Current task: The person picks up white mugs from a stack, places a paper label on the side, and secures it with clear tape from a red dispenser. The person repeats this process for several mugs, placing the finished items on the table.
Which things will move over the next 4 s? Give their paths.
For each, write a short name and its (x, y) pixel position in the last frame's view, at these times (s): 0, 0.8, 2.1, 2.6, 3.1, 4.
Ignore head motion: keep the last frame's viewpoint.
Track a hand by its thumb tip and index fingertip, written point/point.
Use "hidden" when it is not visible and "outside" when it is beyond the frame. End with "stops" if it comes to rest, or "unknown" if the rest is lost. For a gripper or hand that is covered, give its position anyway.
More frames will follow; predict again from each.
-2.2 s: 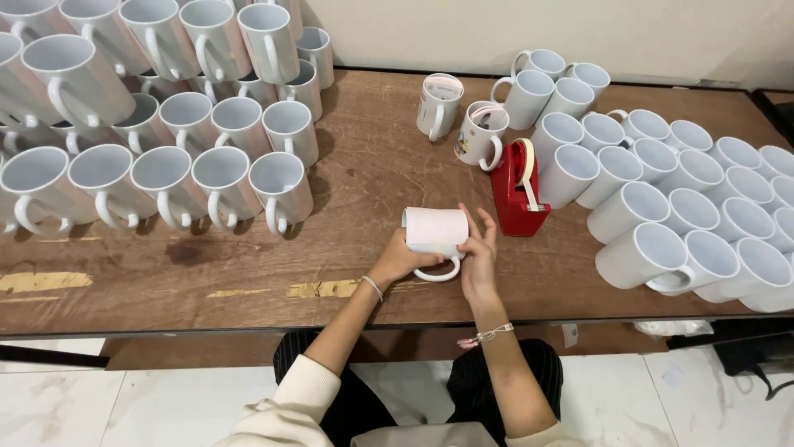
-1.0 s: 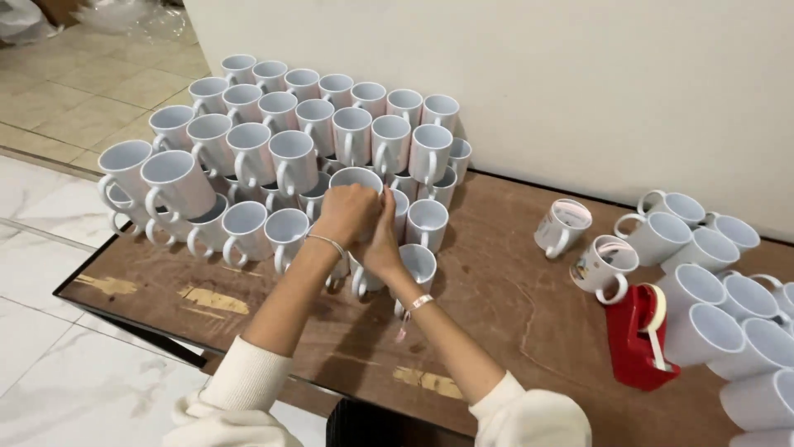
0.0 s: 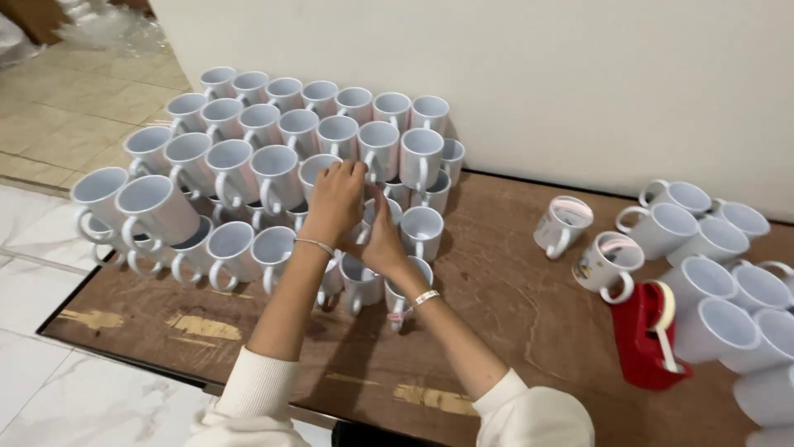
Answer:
white mug: hidden outside (596, 405) (569, 397) (575, 380) (571, 375)
left hand: (356, 200)/(362, 173) outside (602, 411)/(584, 388) (577, 403)/(558, 383) (591, 386)/(567, 381) (578, 385)/(566, 379)
right hand: (330, 240)/(374, 180) outside (595, 436)/(602, 392) (573, 430)/(574, 384) (631, 292)/(633, 291) (612, 253)/(623, 262)

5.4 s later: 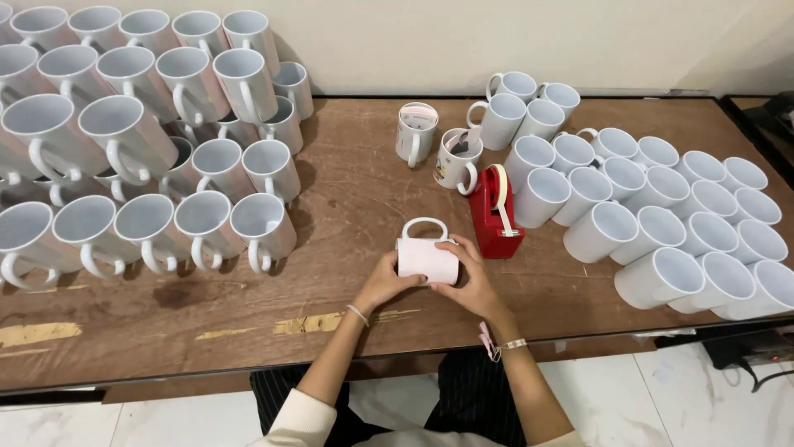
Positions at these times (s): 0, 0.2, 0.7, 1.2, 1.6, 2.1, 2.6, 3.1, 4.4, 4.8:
left hand: (427, 281)/(417, 268) (422, 278)/(395, 240) (426, 286)/(420, 245) (428, 289)/(421, 248) (427, 289)/(421, 250) (435, 293)/(429, 253) (434, 293)/(429, 254) (431, 294)/(427, 257) (432, 293)/(427, 252) (429, 279)/(409, 252)
right hand: (429, 288)/(437, 244) (430, 290)/(435, 248) (445, 288)/(457, 246) (442, 297)/(457, 248) (506, 259)/(515, 240) (510, 228)/(511, 226) (510, 249)/(512, 249) (444, 255)/(447, 250) (437, 257)/(463, 234) (435, 265)/(459, 238)

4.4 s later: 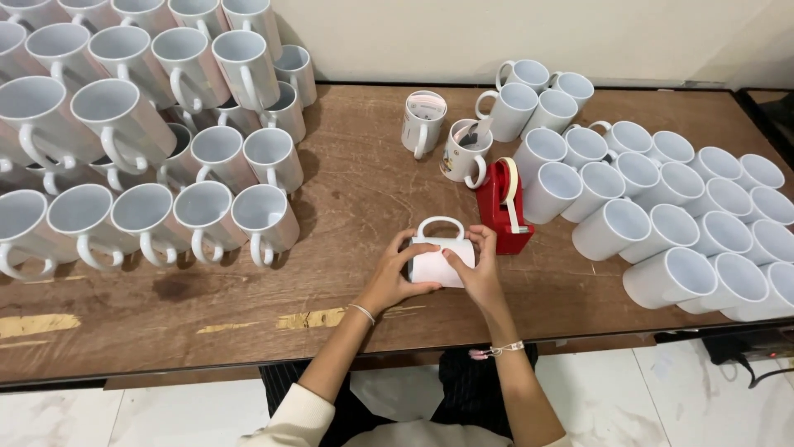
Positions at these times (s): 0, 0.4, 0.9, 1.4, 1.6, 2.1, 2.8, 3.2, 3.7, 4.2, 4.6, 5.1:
white mug: (442, 262) (444, 251) (451, 235) (460, 224) (462, 214) (467, 195) (465, 200) (466, 202) (469, 194) (460, 217) (446, 190) (437, 201)
pale pink paper label: (442, 266) (444, 251) (451, 235) (460, 224) (462, 214) (467, 195) (465, 199) (466, 202) (469, 194) (459, 218) (440, 197) hidden
left hand: (440, 290)/(436, 247) (437, 274)/(416, 245) (442, 254)/(440, 254) (448, 238)/(450, 241) (450, 229)/(453, 228) (460, 206)/(454, 207) (452, 219)/(454, 218) (451, 222)/(454, 222) (464, 202)/(461, 204) (444, 235)/(447, 235) (459, 127)/(451, 177) (419, 219)/(429, 216)
right hand: (446, 252)/(473, 229) (444, 260)/(468, 233) (523, 218)/(521, 219) (527, 219)/(523, 227) (523, 234)/(519, 240) (522, 234)/(519, 237) (464, 208)/(468, 203) (469, 201)/(498, 202) (470, 211)/(502, 199) (452, 228)/(492, 221) (449, 183)/(475, 213) (450, 207)/(477, 212)

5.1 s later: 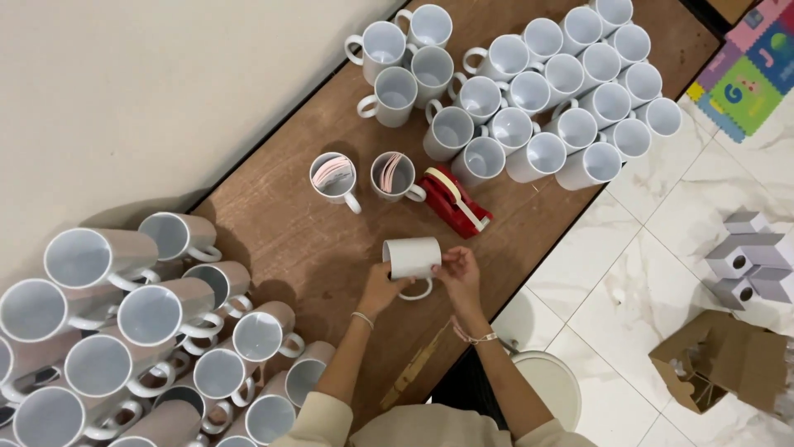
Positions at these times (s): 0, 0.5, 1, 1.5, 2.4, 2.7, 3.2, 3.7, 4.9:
white mug: (412, 258) (395, 243) (411, 247) (402, 251) (427, 246) stops
pale pink paper label: hidden hidden (334, 163) (358, 186) (427, 245) stops
left hand: (409, 280)/(411, 267) (400, 261)/(402, 256) (398, 258)/(397, 248) (406, 268)/(408, 251) (420, 255)/(424, 254) (430, 255)/(427, 227) stops
right hand: (431, 268)/(450, 252) (382, 208)/(381, 206) (328, 170)/(334, 178) (369, 193)/(381, 194) (437, 253)/(441, 231) (437, 251)/(441, 229) (454, 263)/(463, 235) (459, 267)/(464, 232) (481, 233)/(487, 211)

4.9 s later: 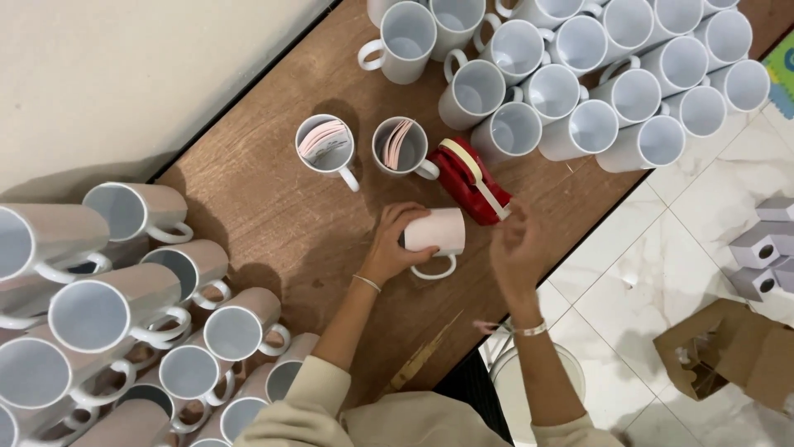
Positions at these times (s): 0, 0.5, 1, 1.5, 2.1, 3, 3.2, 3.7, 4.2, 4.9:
white mug: (434, 232) (434, 232) (433, 234) (428, 238) (418, 234) (412, 238) (411, 235) (417, 230) (422, 231) (415, 236)
pale pink paper label: (434, 231) (434, 231) (433, 234) (430, 241) (425, 242) (420, 243) (418, 235) stops
left hand: (437, 252)/(428, 213) (439, 251)/(429, 213) (438, 254)/(429, 218) (435, 261)/(427, 232) (436, 254)/(421, 230) (434, 253)/(412, 233) (434, 251)/(406, 228) (430, 243)/(378, 243) (434, 244)/(424, 245) (428, 245)/(421, 242)
right hand: (502, 227)/(512, 200) (505, 217)/(503, 214) (510, 216)/(508, 214) (468, 234)/(467, 238) (426, 227)/(429, 223) (413, 226)/(424, 201) (424, 245)/(431, 206) (498, 204)/(501, 199) (510, 216)/(511, 220) (437, 247)/(435, 236)

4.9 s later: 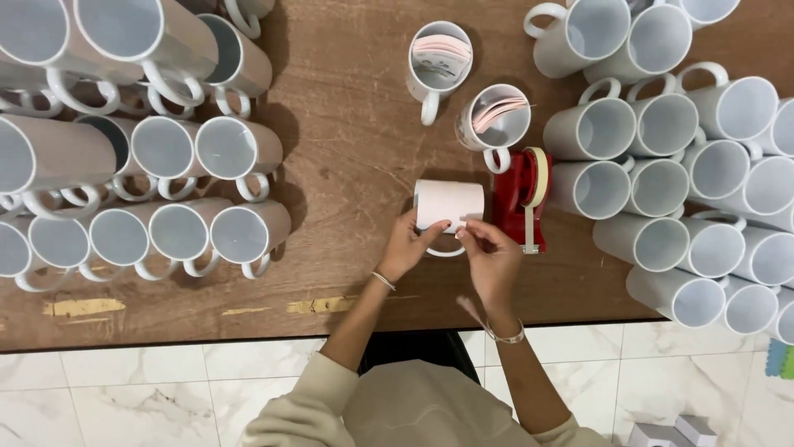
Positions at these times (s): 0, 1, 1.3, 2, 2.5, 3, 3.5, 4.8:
white mug: (449, 206) (450, 196) (449, 198) (208, 212) (139, 137) (91, 139) stops
white mug: (581, 36) (581, 36) (581, 36) (581, 36) (581, 36) (581, 36) (581, 36) (457, 147)
left hand: (447, 224)/(443, 217) (449, 199)/(449, 197) (448, 199)/(443, 205) (228, 261)/(218, 239) (142, 175)/(140, 161) (117, 188)/(57, 141) (477, 173)/(484, 130) (439, 69)/(437, 105)
right hand: (456, 231)/(464, 220) (456, 207)/(484, 197) (451, 218)/(481, 190) (206, 270)/(220, 212) (126, 174)/(141, 129) (149, 182)/(141, 120) (501, 177)/(519, 148) (469, 190)/(526, 97)

